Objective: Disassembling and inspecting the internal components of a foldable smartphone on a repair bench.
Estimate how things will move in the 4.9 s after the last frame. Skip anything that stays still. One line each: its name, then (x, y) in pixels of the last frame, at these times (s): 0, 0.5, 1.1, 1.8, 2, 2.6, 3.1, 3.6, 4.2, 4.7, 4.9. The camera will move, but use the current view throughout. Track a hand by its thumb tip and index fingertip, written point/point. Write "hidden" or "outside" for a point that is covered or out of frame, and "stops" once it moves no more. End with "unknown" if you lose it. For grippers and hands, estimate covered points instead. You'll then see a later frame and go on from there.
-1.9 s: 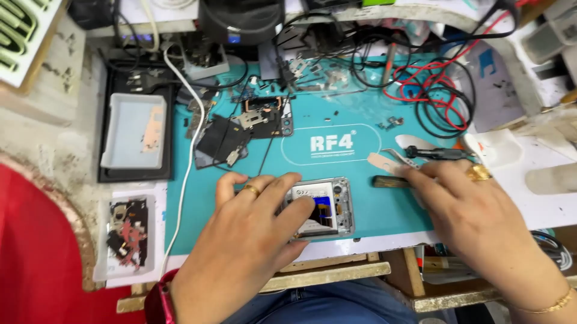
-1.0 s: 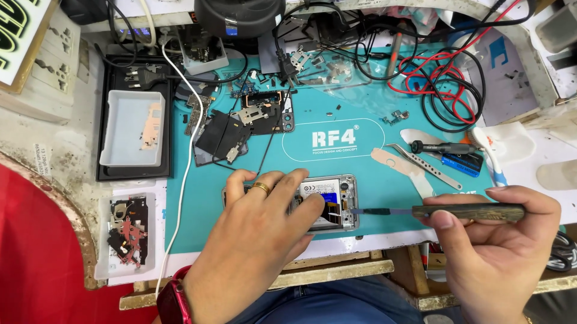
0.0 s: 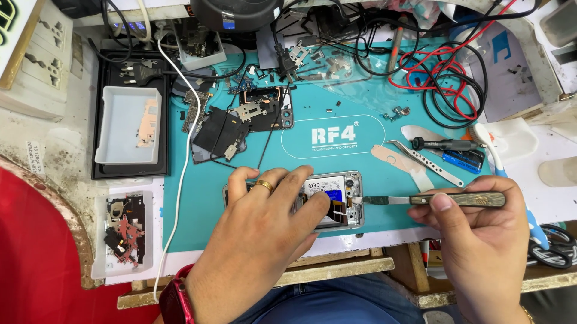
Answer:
opened silver foldable smartphone: (301, 202) (302, 200) (302, 199) (306, 196) (306, 192) (289, 239) (299, 270) (319, 267) (343, 285) (348, 283) (351, 283)
wood-handled pry knife: (431, 200) (434, 205) (435, 203) (447, 201) (485, 187) (497, 171) (436, 182) stops
left hand: (307, 227)/(316, 205) (309, 224)/(315, 204) (307, 220)/(315, 204) (310, 225)/(314, 199) (315, 227)/(311, 190) (287, 283)/(261, 220) outside/(260, 264) (251, 267)/(348, 206) (284, 294)/(382, 245) (295, 289)/(381, 241) (299, 286)/(378, 243)
right hand: (441, 193)/(473, 190) (440, 202)/(481, 199) (439, 199)/(480, 196) (457, 198)/(497, 195) (505, 187)/(536, 177) (512, 168)/(525, 160) (491, 172)/(513, 154) (490, 186)/(492, 165) (389, 285)/(372, 237) (393, 282)/(373, 236) (408, 288)/(389, 243)

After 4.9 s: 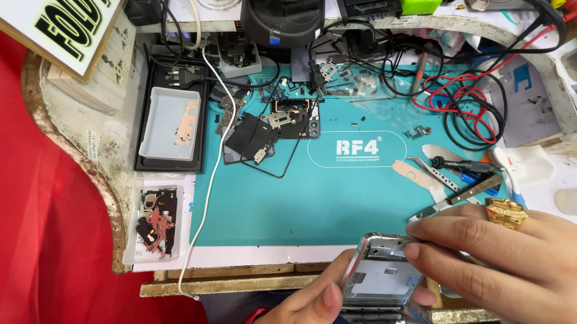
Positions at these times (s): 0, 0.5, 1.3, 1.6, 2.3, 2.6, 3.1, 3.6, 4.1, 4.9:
opened silver foldable smartphone: (379, 284) (383, 286) (391, 295) (391, 296) (371, 286) (369, 286) (353, 285) (370, 303) stops
thin black adhesive strip: hidden hidden hidden hidden (455, 248) (444, 253) hidden hidden hidden hidden
left hand: (338, 280)/(403, 251) (341, 282)/(403, 253) (351, 318)/(410, 277) (348, 313)/(401, 264) (327, 282)/(389, 251) (324, 294)/(380, 250) (302, 306)/(339, 229) outside/(308, 262) outside/(340, 257) outside/(338, 259)
right hand: (432, 293)/(415, 251) (435, 290)/(423, 256) (437, 321)/(423, 272) (428, 305)/(427, 275) (504, 242)/(501, 255) (490, 254)/(491, 263) (500, 257)/(485, 239) (483, 303)/(465, 293) outside (435, 321)/(427, 313)

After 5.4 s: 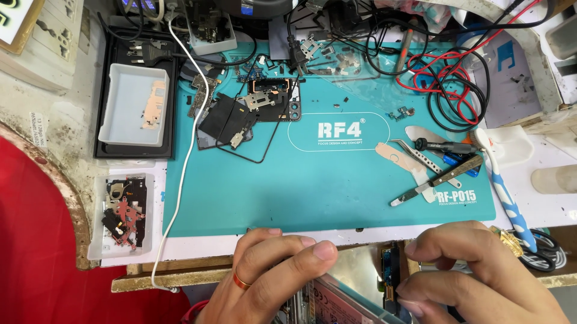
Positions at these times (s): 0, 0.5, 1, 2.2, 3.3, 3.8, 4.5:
opened silver foldable smartphone: (350, 290) (352, 290) (352, 290) (316, 252) (321, 169) (336, 193) (330, 191)
left hand: outside/(319, 249) outside/(317, 241) outside/(317, 241) outside/(238, 187) (332, 213)/(258, 121) (333, 228)/(333, 236) (321, 217)/(338, 237)
right hand: (407, 296)/(403, 291) (417, 286)/(418, 304) (424, 285)/(418, 288) (447, 224)/(460, 198) (354, 210)/(332, 195) (341, 226)/(361, 217) (383, 264)/(351, 250)

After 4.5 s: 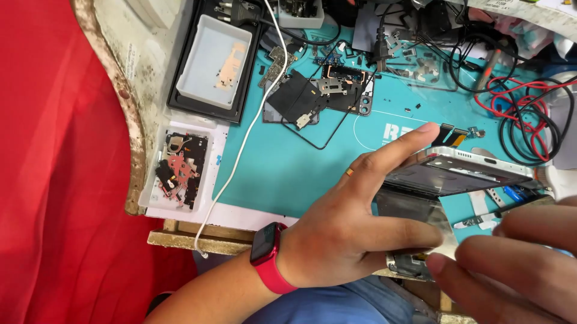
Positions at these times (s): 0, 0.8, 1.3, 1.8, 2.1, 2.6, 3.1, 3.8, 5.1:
left hand: (412, 218)/(438, 242) (401, 219)/(439, 245) (401, 219)/(433, 248) (422, 227)/(443, 247) (421, 227)/(444, 244) (420, 226)/(438, 249) (422, 229)/(404, 250) (425, 235)/(403, 252) (416, 232)/(395, 248)
right hand: (465, 280)/(441, 259) (433, 278)/(428, 271) (422, 262)/(430, 247) (427, 261)/(433, 244) (422, 256)/(430, 243) (418, 253)/(423, 243) (412, 251)/(419, 240) (409, 250)/(413, 236) (397, 255)/(392, 239)

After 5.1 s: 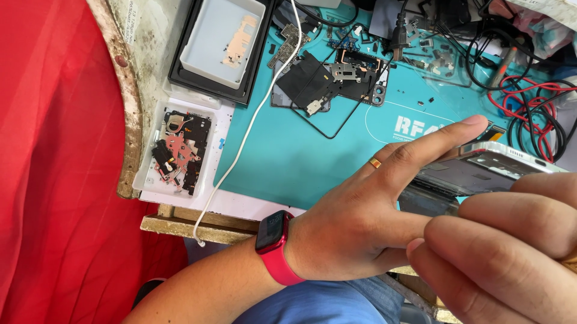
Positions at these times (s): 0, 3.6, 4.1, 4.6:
opened silver foldable smartphone: (455, 189) (454, 182) (446, 179) (454, 185)
left hand: (448, 232)/(419, 247) (455, 228)/(467, 235) (452, 221)/(469, 225) (429, 205)/(464, 232)

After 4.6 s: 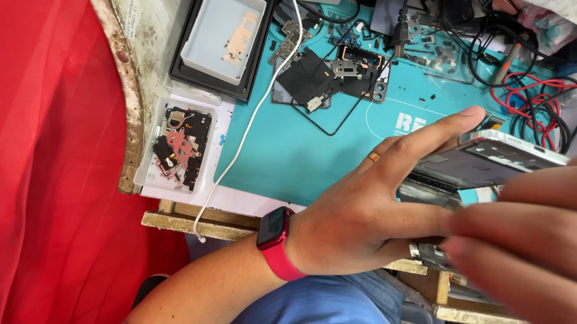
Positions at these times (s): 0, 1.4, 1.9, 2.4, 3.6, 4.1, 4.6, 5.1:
opened silver foldable smartphone: (451, 184) (460, 199) (459, 200) (465, 198) (462, 186) (449, 187) (465, 191) (453, 189)
left hand: (426, 204)/(460, 231) (442, 219)/(473, 224) (448, 225)/(471, 226) (465, 229)/(480, 223) (469, 214)/(466, 139) (400, 182)/(436, 134) (399, 186)/(448, 146) (397, 189)/(442, 149)

